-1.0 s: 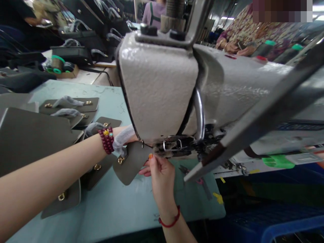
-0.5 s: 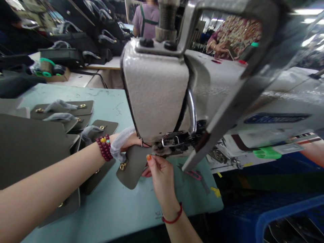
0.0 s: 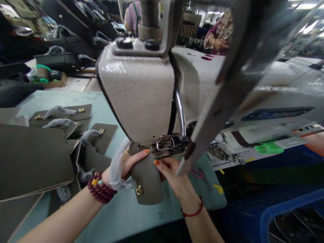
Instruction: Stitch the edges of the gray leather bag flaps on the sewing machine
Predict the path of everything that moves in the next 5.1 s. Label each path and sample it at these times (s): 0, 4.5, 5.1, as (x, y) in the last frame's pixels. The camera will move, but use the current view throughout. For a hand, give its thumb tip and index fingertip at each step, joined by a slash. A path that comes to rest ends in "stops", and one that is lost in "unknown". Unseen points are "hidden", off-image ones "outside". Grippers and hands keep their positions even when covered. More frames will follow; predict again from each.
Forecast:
gray leather flap with wrapped handle: (145, 170) (149, 169) (134, 167)
right hand: (155, 161)/(154, 171) (162, 160)/(159, 170) (157, 169)/(154, 180)

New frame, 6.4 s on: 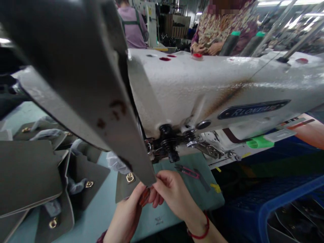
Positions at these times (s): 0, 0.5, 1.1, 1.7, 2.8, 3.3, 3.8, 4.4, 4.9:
gray leather flap with wrapped handle: (127, 177) (130, 171) (127, 164) (123, 160) (118, 162) (117, 160) (101, 178) (97, 186) (103, 178)
left hand: (148, 179)/(149, 192) (147, 178)/(148, 199) (145, 165)/(147, 183) (145, 157)/(145, 168) (148, 162)/(157, 165) (128, 180)/(129, 158) (137, 177)/(141, 156) (141, 173)/(141, 156) (139, 171)/(134, 164)
right hand: (149, 175)/(151, 193) (148, 175)/(151, 192) (145, 164)/(147, 179) (146, 166)/(144, 175) (154, 173)/(153, 183) (141, 162)/(143, 178) (146, 161)/(145, 175) (148, 159)/(152, 174) (150, 167)/(146, 178)

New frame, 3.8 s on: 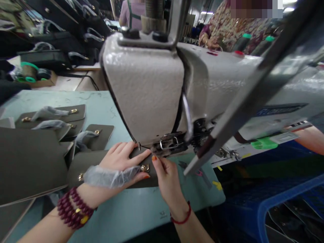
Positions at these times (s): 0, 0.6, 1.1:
gray leather flap with wrapped handle: (111, 171) (108, 178) (113, 171)
left hand: (146, 172)/(149, 152) (150, 169)/(149, 151) (148, 166)/(141, 159)
right hand: (155, 156)/(153, 170) (157, 155)/(160, 169) (159, 163)/(154, 173)

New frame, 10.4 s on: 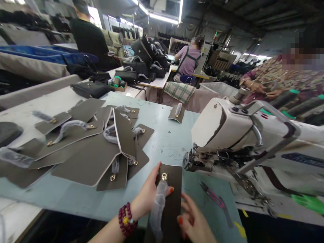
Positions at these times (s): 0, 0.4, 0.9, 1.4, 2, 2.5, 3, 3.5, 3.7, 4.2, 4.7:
gray leather flap with wrapped handle: (165, 206) (167, 142) (178, 138) stops
gray leather flap with wrapped handle: (123, 134) (123, 134) (134, 147) (163, 185) (169, 165) (178, 163) (178, 163) (176, 160) (176, 159) (175, 156) (174, 151)
left hand: (169, 187)/(162, 164) (105, 142)/(109, 128) (135, 145)/(131, 154) (155, 204)/(157, 195) (176, 173)/(174, 175) (187, 155)/(185, 152) (190, 155)/(188, 153) (188, 162)/(183, 168) (188, 164)/(184, 168) (187, 161)/(183, 165) (187, 159)/(182, 161)
right hand: (181, 211)/(178, 200) (170, 156)/(170, 155) (141, 198)/(149, 172) (178, 203)/(171, 209) (185, 191)/(178, 206) (189, 167)/(183, 177) (189, 168)/(182, 179) (189, 168)/(184, 177) (189, 167)/(182, 177) (189, 163)/(181, 173) (187, 169)/(176, 176)

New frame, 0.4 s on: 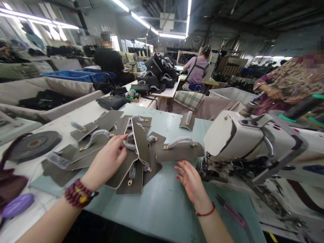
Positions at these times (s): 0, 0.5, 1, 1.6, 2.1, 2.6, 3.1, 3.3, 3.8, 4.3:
gray leather flap with wrapped handle: (179, 150) (190, 146) stops
gray leather flap with wrapped handle: (140, 140) (149, 154) (177, 194) (182, 173) (191, 172) (191, 172) (189, 168) (189, 168) (187, 164) (187, 159)
left hand: (127, 149)/(129, 137) (151, 153)/(148, 161) (170, 212)/(171, 203) (190, 181)/(187, 184) (199, 163)/(198, 161) (203, 163)/(200, 161) (201, 170)/(197, 177) (201, 173)/(197, 177) (200, 170)/(196, 174) (200, 168)/(195, 170)
right hand: (183, 164)/(182, 163) (157, 203)/(164, 179) (193, 213)/(186, 219) (200, 201)/(193, 217) (202, 176)/(197, 187) (202, 177)/(196, 188) (202, 177)/(197, 187) (203, 176)/(196, 186) (202, 172)/(195, 183) (200, 178)/(190, 185)

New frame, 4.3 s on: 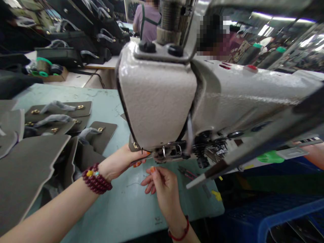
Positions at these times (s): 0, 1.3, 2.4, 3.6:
gray leather flap with wrapped handle: (135, 129) (135, 129) (102, 114) hidden
gray leather flap with wrapped handle: (136, 147) (121, 168) (127, 174) (128, 170)
pink thread snips: (188, 174) (188, 174) (168, 182) (195, 185)
left hand: (150, 154)/(146, 157) (153, 161)/(158, 166) (118, 121)/(116, 128) (134, 207)/(134, 185)
right hand: (153, 165)/(145, 174) (174, 175)/(169, 178) (165, 187)/(165, 181) (161, 173)/(156, 170)

